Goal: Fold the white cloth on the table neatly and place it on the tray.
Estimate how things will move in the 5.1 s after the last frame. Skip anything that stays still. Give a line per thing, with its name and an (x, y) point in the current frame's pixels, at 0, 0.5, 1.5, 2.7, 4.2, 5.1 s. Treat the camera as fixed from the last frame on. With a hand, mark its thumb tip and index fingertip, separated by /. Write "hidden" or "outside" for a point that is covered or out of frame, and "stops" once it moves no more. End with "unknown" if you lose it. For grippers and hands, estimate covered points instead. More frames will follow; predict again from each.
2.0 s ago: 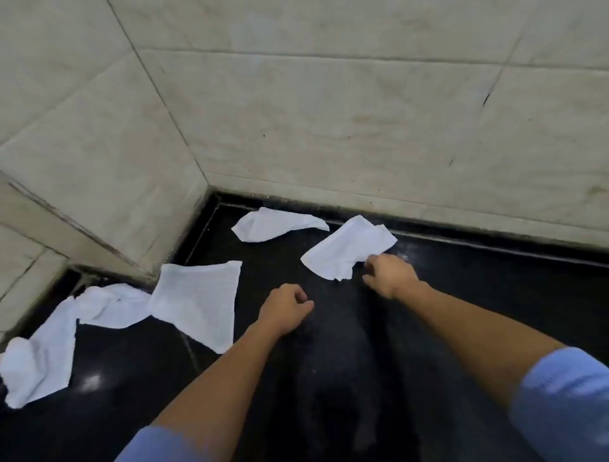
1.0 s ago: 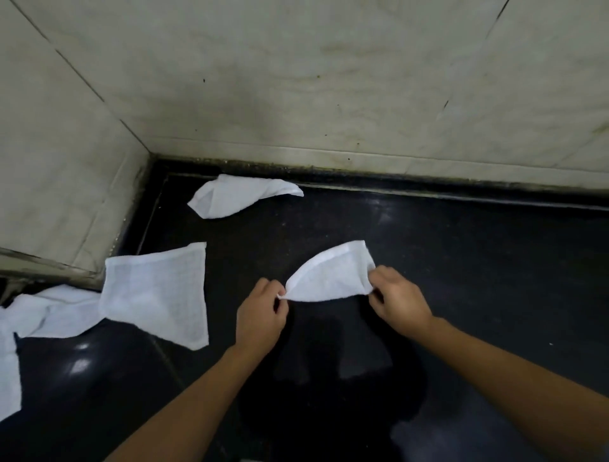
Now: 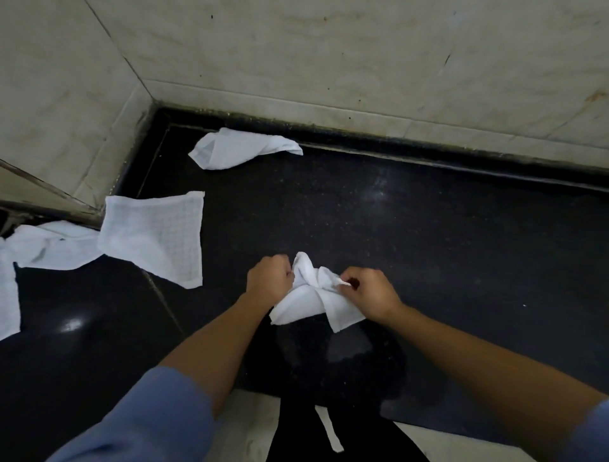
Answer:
white square cloth: (316, 295) (306, 267) (316, 299) (310, 278) (279, 281) (282, 284)
left hand: (289, 271)/(285, 271) (280, 271)/(267, 261) (279, 347)/(273, 357) (276, 264)/(272, 264) (226, 299)/(221, 285) (235, 291)/(236, 278)
right hand: (340, 286)/(343, 291) (347, 248)/(351, 234) (323, 366)/(328, 342) (341, 269)/(342, 265) (251, 286)/(263, 286) (283, 271)/(291, 250)

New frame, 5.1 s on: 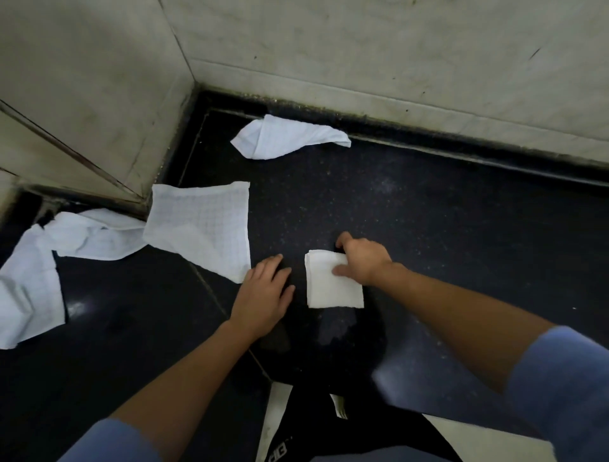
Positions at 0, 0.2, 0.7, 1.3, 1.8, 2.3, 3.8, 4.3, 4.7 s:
white square cloth: (333, 280) (343, 280) (608, 400) outside outside outside outside hidden hidden
left hand: (292, 287)/(287, 273) (285, 279)/(280, 269) (514, 332)/(501, 311) outside outside outside outside outside outside
right hand: (335, 267)/(340, 246) (349, 272)/(353, 265) outside outside outside outside outside outside outside

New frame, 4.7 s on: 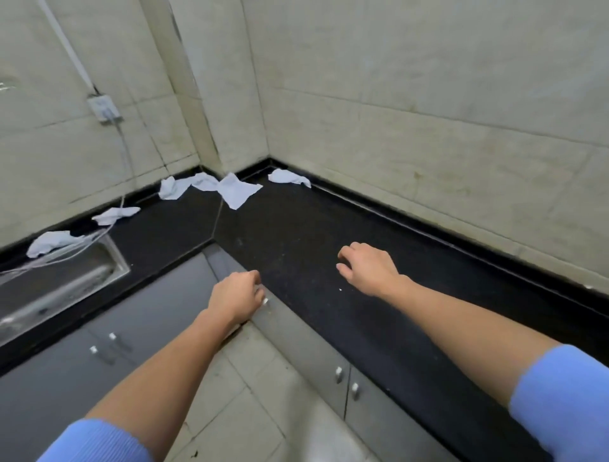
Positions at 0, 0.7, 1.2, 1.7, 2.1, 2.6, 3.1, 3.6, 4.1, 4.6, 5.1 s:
white square cloth: (236, 191) (236, 191) (236, 191) (235, 186) (234, 195) (214, 220) (215, 214) (218, 213) (214, 215) (213, 219) (221, 224)
left hand: (262, 284)/(258, 281) (196, 216)/(196, 216) (169, 197)/(169, 198) (181, 208)/(181, 210) (187, 207)/(186, 210) (200, 214)/(191, 217) (194, 197)/(194, 201) (193, 217)/(192, 210) (198, 233)/(201, 226) (182, 229)/(192, 225) (202, 210)/(202, 209)
right hand: (339, 260)/(341, 255) (251, 207)/(255, 204) (219, 200)/(225, 198) (223, 197)/(229, 193) (227, 196)/(226, 198) (217, 217)/(220, 217) (230, 203)/(232, 203) (221, 222)/(223, 218) (221, 217)/(222, 217) (225, 219)/(226, 220) (239, 209)/(241, 211)

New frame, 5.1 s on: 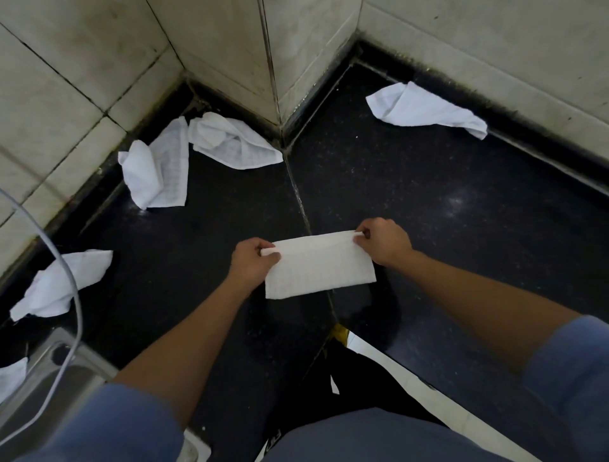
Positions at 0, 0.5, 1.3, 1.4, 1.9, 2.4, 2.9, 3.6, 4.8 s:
white square cloth: (319, 264) (319, 260) (318, 263) (318, 262) (286, 269) (288, 267) (287, 269) (426, 295) outside
left hand: (277, 253)/(274, 249) (265, 249)/(260, 246) (275, 298)/(274, 274) (278, 293)/(278, 269) (231, 303)/(222, 285) (277, 287)/(273, 254) (247, 298)/(241, 271) (336, 258)/(339, 239) outside
right hand: (357, 234)/(358, 233) (362, 228)/(370, 222) (360, 252)/(370, 243) (363, 248)/(365, 246) (268, 269)/(271, 262) (306, 280)/(305, 253) (283, 257)/(283, 231) (422, 279)/(434, 269) outside

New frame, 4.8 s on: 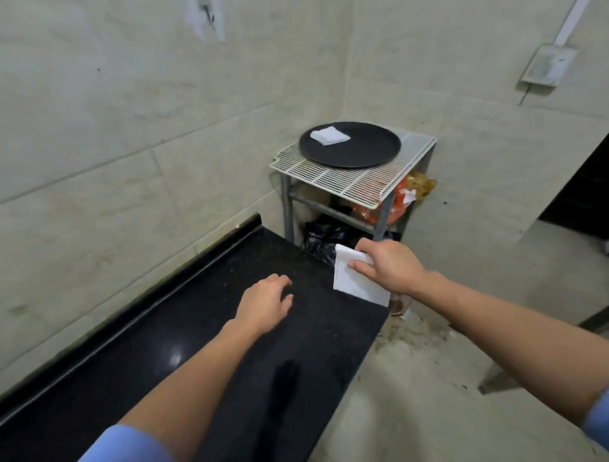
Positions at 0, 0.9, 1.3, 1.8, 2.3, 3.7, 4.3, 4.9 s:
white square cloth: (359, 277) (362, 151) (346, 156) (340, 154) (340, 154) hidden hidden hidden
left hand: (292, 292)/(290, 279) (340, 163)/(334, 159) (336, 161)/(330, 160) (329, 164)/(324, 161) (259, 301)/(249, 302) unknown
right hand: (348, 261)/(357, 255) (357, 138)/(356, 139) (341, 144)/(334, 143) (337, 133)/(331, 130) (278, 238)/(265, 234) outside outside outside

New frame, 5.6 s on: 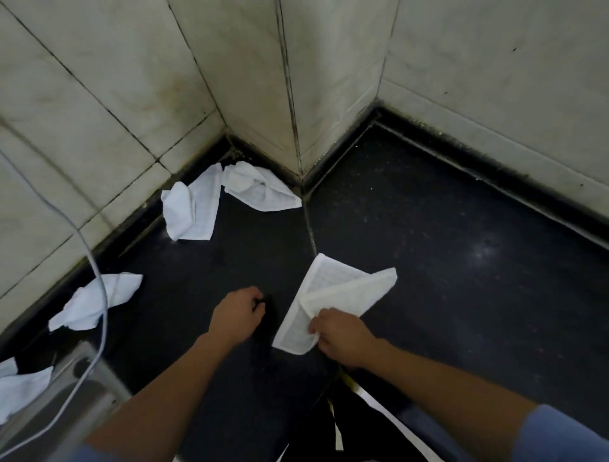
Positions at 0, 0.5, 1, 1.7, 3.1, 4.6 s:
white square cloth: (331, 297) (327, 303) (309, 309) (323, 287) (291, 318) (287, 307)
left hand: (262, 303)/(262, 297) (291, 312)/(288, 314) (255, 315)/(249, 309) (291, 294)/(292, 274) (256, 354)/(248, 369) (253, 345)/(250, 323)
right hand: (319, 338)/(310, 327) (365, 287)/(356, 280) (337, 290)/(336, 283) (371, 275)/(367, 269) (346, 322)/(349, 321) (320, 284)/(328, 275)

